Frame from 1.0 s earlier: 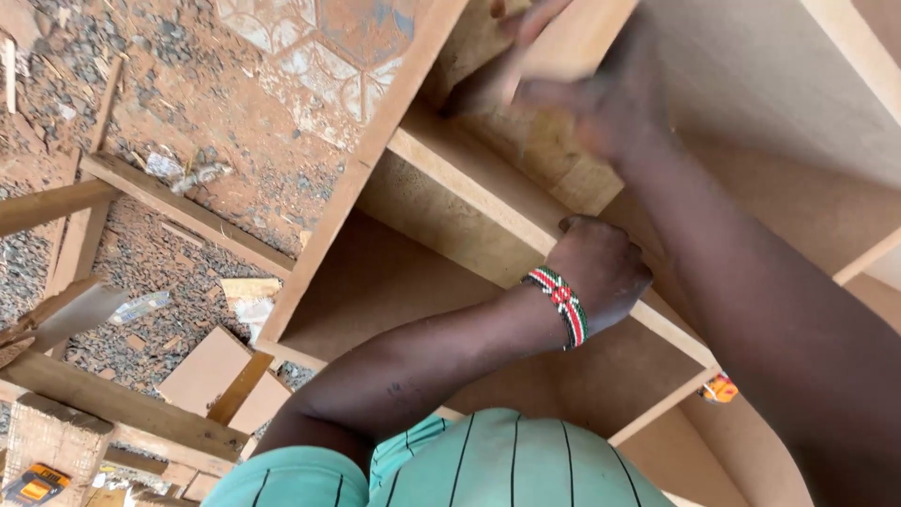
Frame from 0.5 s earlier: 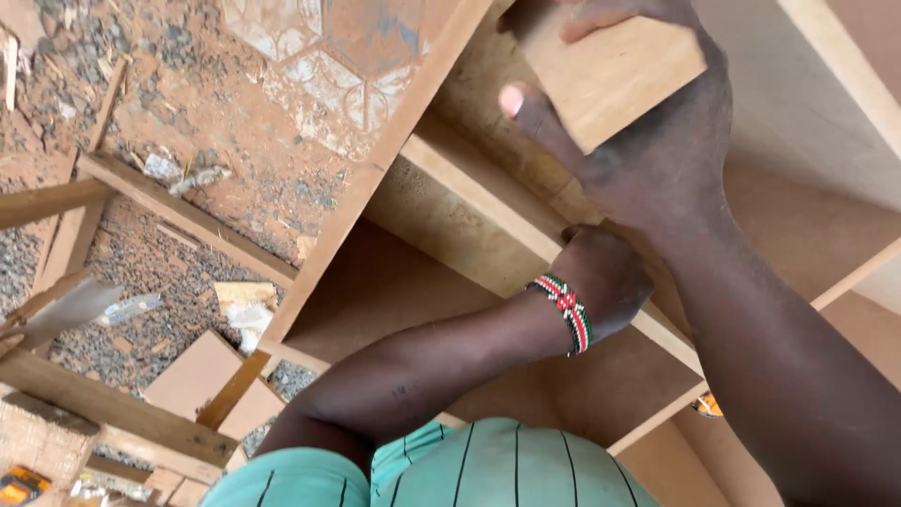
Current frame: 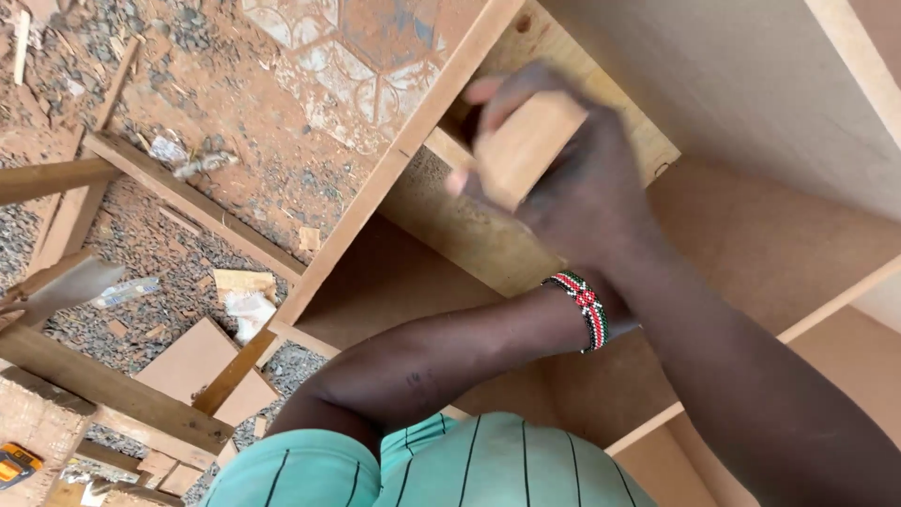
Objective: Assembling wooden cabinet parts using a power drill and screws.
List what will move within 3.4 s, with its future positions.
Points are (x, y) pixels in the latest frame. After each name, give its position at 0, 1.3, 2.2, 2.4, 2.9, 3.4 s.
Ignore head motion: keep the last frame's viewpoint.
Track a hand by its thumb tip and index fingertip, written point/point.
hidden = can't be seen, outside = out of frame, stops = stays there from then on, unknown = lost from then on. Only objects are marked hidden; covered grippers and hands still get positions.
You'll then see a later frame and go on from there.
short wooden board offcut: (524, 144) hidden (589, 96) (646, 56) (610, 59) (575, 88)
wooden cabinet divider panel: (453, 149) (533, 231) (537, 235) (533, 229) (529, 233) (520, 239)
left hand: (632, 277)/(641, 278) (594, 294)/(606, 311) (593, 291)/(605, 311) (599, 290)/(610, 308) (619, 295)/(627, 295) (607, 295)/(613, 307)

